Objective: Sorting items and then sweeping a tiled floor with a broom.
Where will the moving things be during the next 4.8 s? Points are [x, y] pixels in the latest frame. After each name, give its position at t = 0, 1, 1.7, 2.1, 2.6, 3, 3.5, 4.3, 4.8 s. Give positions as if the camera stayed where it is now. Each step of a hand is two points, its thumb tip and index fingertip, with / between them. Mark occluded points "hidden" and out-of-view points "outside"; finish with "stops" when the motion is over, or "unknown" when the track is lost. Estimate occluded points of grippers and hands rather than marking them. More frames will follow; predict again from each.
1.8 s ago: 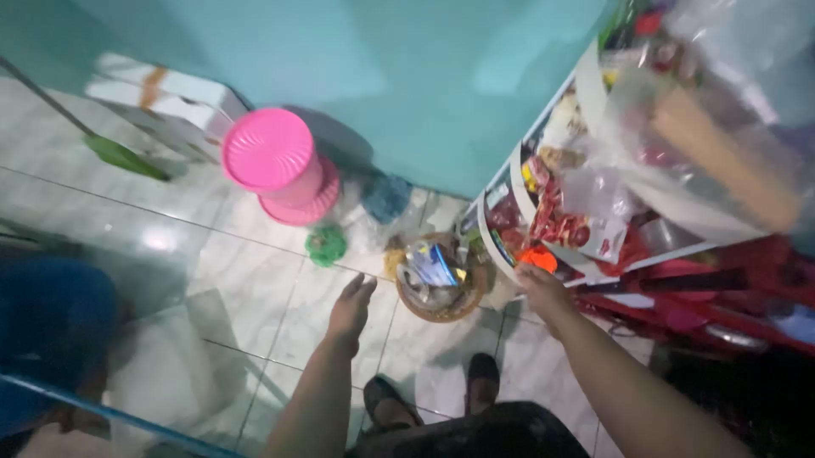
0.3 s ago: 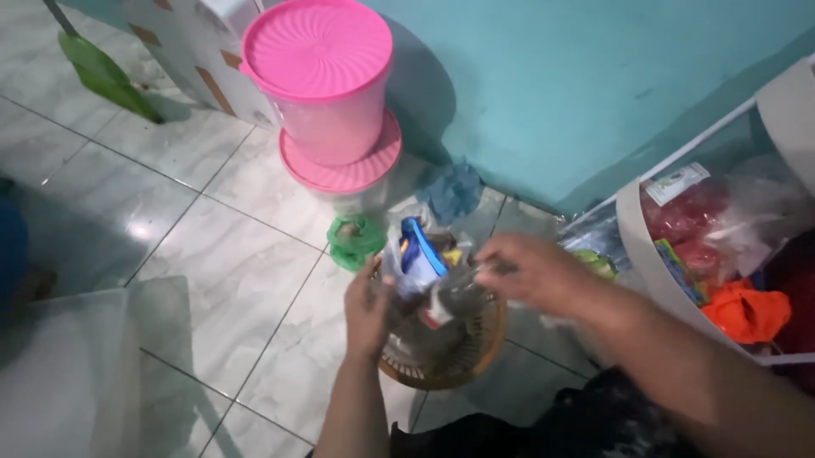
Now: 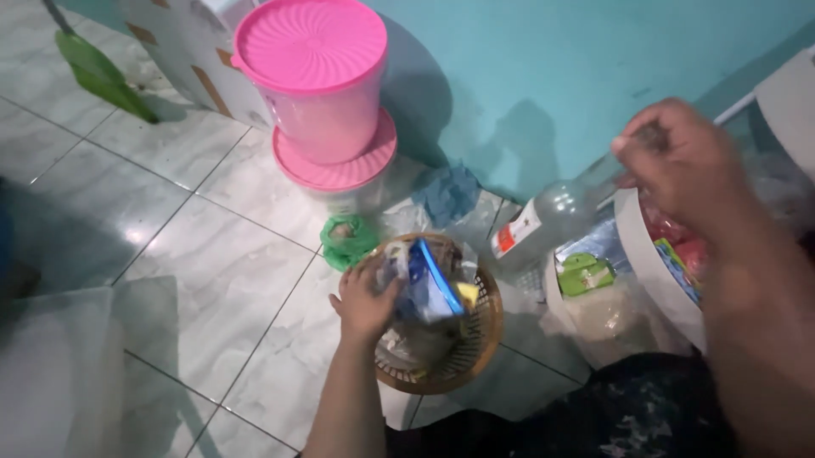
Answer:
clear plastic bag of wrappers: [424, 295] [423, 310] [422, 312] [417, 319] [394, 325] [388, 328] [379, 327] [367, 326] [373, 329]
clear glass bottle: [548, 219] hidden [520, 239] stops
left hand: [403, 279]/[383, 258] [403, 317]/[373, 298] [380, 306]/[381, 315] [357, 283]/[374, 319] [333, 290]/[363, 327] [326, 287]/[337, 297] [348, 299]/[327, 303] [322, 313]/[315, 299] [313, 310]/[315, 302]
right hand: [610, 148]/[619, 140] [461, 248]/[473, 203] [436, 279]/[439, 264] [419, 306]/[416, 292] [374, 308]/[367, 309] [421, 257]/[419, 256] [410, 281]/[399, 296] [400, 317]/[394, 289] [394, 249]/[396, 242]

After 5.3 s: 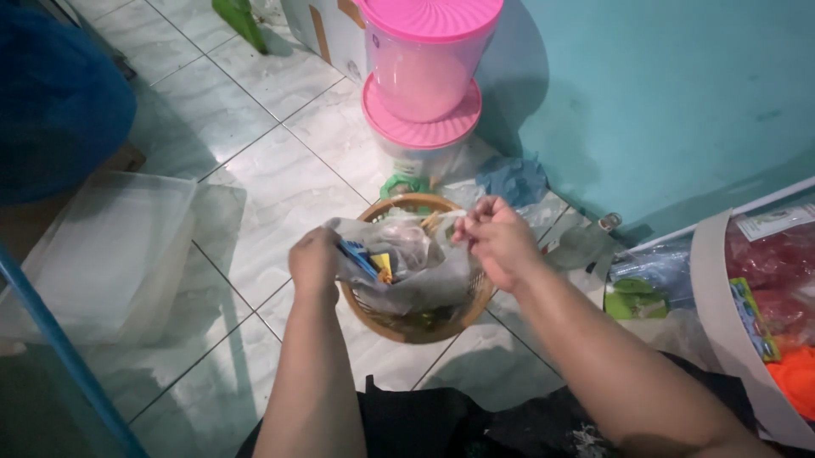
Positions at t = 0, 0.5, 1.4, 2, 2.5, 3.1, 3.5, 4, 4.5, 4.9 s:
brown plastic waste basket: [416, 274] [416, 274] [416, 274] [421, 254] [426, 261] [356, 249] [250, 264] stops
clear plastic bag of wrappers: [401, 265] [414, 279] [584, 189] [508, 223] [416, 267] [251, 270] stops
crumpled yellow plastic bag: hidden hidden hidden hidden hidden hidden [435, 233] [451, 242] [436, 246] [446, 265]
left hand: [331, 233]/[338, 229] [413, 218]/[414, 255] [423, 247]/[402, 234] [419, 273]/[413, 296] [364, 265]/[361, 264] [283, 240]/[276, 235] [156, 271]/[180, 273] [402, 234]/[390, 220] [393, 267]/[363, 259] [358, 256]/[344, 246]
right hand: [468, 222]/[479, 208] [414, 257]/[429, 254] [663, 102]/[649, 124] [546, 155]/[534, 161] [414, 263]/[423, 242] [435, 268]/[437, 255] [324, 242]/[323, 234] [474, 233]/[471, 229] [441, 275]/[444, 255] [457, 270]/[452, 264]

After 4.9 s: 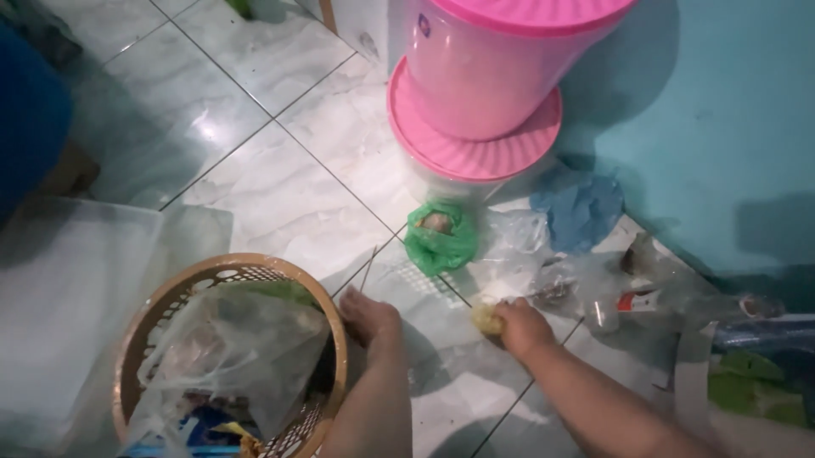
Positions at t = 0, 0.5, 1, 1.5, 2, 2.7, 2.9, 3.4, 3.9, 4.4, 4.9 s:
brown plastic waste basket: [229, 369] [229, 369] [229, 369] [229, 369] [229, 369] [229, 369] [229, 369] [248, 366] [259, 358] [267, 344] [335, 339]
clear plastic bag of wrappers: [229, 369] [229, 369] [229, 369] [229, 369] [237, 375] [232, 386] [322, 356] stops
crumpled yellow plastic bag: [489, 319] [500, 290] [385, 244] [228, 334] [260, 320] [253, 340] [373, 337] stops
thin wooden skewer: [367, 271] [319, 292] [245, 324] [112, 382] hidden hidden hidden hidden [224, 347] [224, 347] hidden
left hand: [375, 301]/[357, 287] [405, 306]/[396, 304] [129, 356]/[129, 314] [131, 414]/[130, 384] [184, 449]/[186, 437] [121, 409]/[115, 398] [120, 421]/[93, 413] [184, 417]/[180, 398] [189, 416]/[192, 400] [190, 414]/[188, 393] [245, 376]/[238, 356]
right hand: [502, 323]/[494, 313] [500, 307]/[506, 291] [378, 279]/[375, 257] [238, 379]/[221, 345] [273, 349]/[275, 325] [222, 421]/[225, 398] outside outside/[267, 451] [292, 405]/[305, 395] outside [327, 362]/[294, 349]

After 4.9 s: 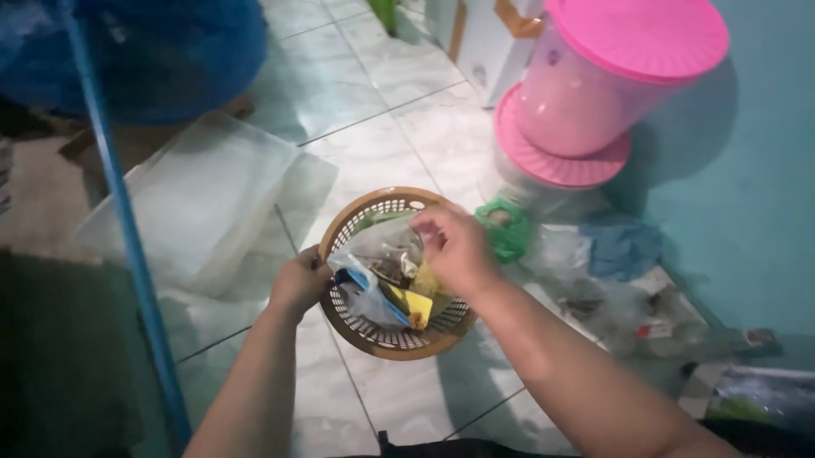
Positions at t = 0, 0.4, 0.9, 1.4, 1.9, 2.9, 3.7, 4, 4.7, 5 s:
brown plastic waste basket: [399, 274] [423, 272] stops
clear glass bottle: [694, 338] [694, 338] [694, 338] [694, 338] [694, 338] [694, 338] [694, 338] [694, 338] [757, 330] [776, 336]
crumpled green plastic bag: [504, 229] [504, 229] [504, 233] [502, 285] [523, 277] [685, 419] outside outside stops
crumpled blue plastic bag: [621, 251] [621, 251] [621, 251] [621, 251] [625, 236] [736, 443] [810, 418] outside stops
crumpled white plastic bag: [562, 249] [562, 249] [562, 249] [562, 249] [586, 250] [726, 430] [806, 374] outside stops
left hand: [335, 268]/[330, 256] [326, 188]/[315, 170] [567, 288]/[552, 272] [510, 290]/[482, 292] [533, 284]/[483, 267] [763, 316]/[720, 283] [679, 320]/[661, 306] [653, 297]/[645, 286] [621, 295]/[613, 286] [615, 299]/[603, 292]
right hand: [423, 247]/[407, 229] [549, 212]/[549, 207] [520, 246]/[520, 239] [553, 268]/[566, 227] [589, 254]/[599, 254] [719, 452]/[750, 437] [749, 388]/[780, 401] [739, 414]/[804, 406] [740, 318]/[768, 325] [676, 347]/[701, 349]

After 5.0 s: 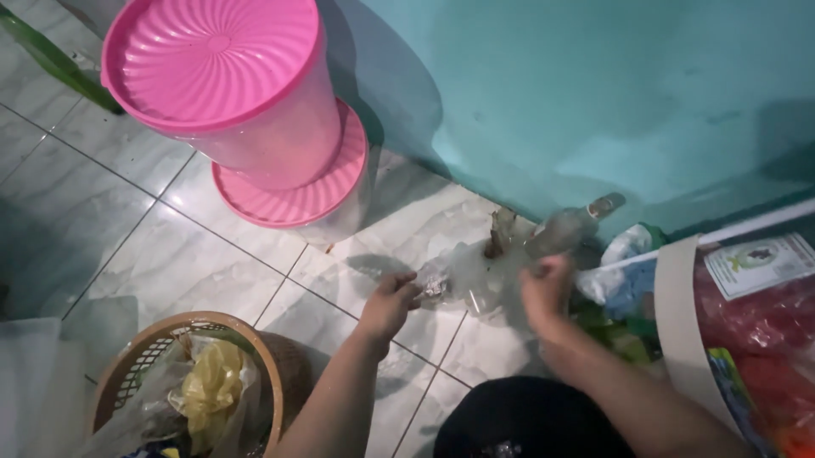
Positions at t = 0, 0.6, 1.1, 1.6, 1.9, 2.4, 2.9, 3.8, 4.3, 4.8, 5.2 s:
clear plastic bag of wrappers: [178, 402] [178, 402] [178, 402] [181, 434] [180, 439] [183, 421] [173, 442] stops
brown-stained clear wrapper: [502, 233] [462, 211] [295, 292] [92, 425] [136, 424] hidden hidden hidden hidden hidden hidden
clear plastic bag with dark scraps: [452, 277] [452, 277] [452, 277] hidden hidden hidden [451, 272] [323, 250] [308, 257] outside outside
small clear plastic scrap: hidden hidden hidden hidden hidden hidden hidden [487, 305] [435, 273] [220, 337] [197, 361]
left hand: [417, 288]/[415, 277] [396, 304]/[395, 292] [348, 338]/[324, 309] outside outside [176, 425]/[166, 419] [311, 333]/[297, 302] [301, 310]/[344, 285] [283, 316]/[299, 299] outside outside
right hand: [524, 270]/[545, 259] [496, 216]/[488, 208] [369, 255]/[349, 252] [190, 353]/[169, 352] [225, 414]/[213, 421] [313, 342]/[289, 368] [462, 264]/[458, 240] [491, 321]/[485, 287] [433, 279]/[429, 270] [224, 350]/[222, 285] [201, 363]/[200, 336]

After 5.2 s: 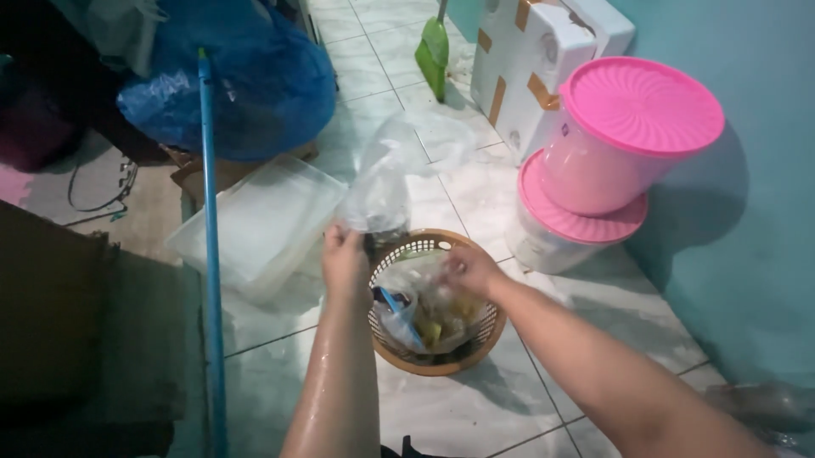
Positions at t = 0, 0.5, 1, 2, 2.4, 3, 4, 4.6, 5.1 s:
brown plastic waste basket: [433, 303] [433, 303] [433, 303] [433, 303] [433, 303] [414, 306] [426, 312] [520, 368] [590, 421]
clear plastic bag of wrappers: [427, 303] [427, 303] [427, 303] [427, 314] [421, 308] [411, 315] stops
clear plastic bag with dark scraps: [382, 188] [468, 234] [447, 281] [441, 286] [427, 277] [424, 299] stops
stacked pink-lidded containers: [605, 159] [605, 159] [605, 159] [605, 159] [605, 159] [605, 159] [586, 165] [710, 264] [743, 287]
left hand: [359, 222]/[358, 218] [434, 267]/[438, 252] [423, 290]/[387, 248] [437, 295]/[425, 290] [434, 323]/[423, 312] [350, 303]/[348, 307] [372, 321]/[362, 301] [460, 327]/[463, 307] [526, 370]/[523, 346]
right hand: [444, 276]/[449, 260] [467, 245]/[460, 231] [447, 299]/[434, 278] [460, 299]/[474, 300] [437, 308]/[430, 299] [489, 308]/[511, 289] [580, 237]/[578, 234] [695, 353]/[692, 344] [730, 391]/[736, 396]

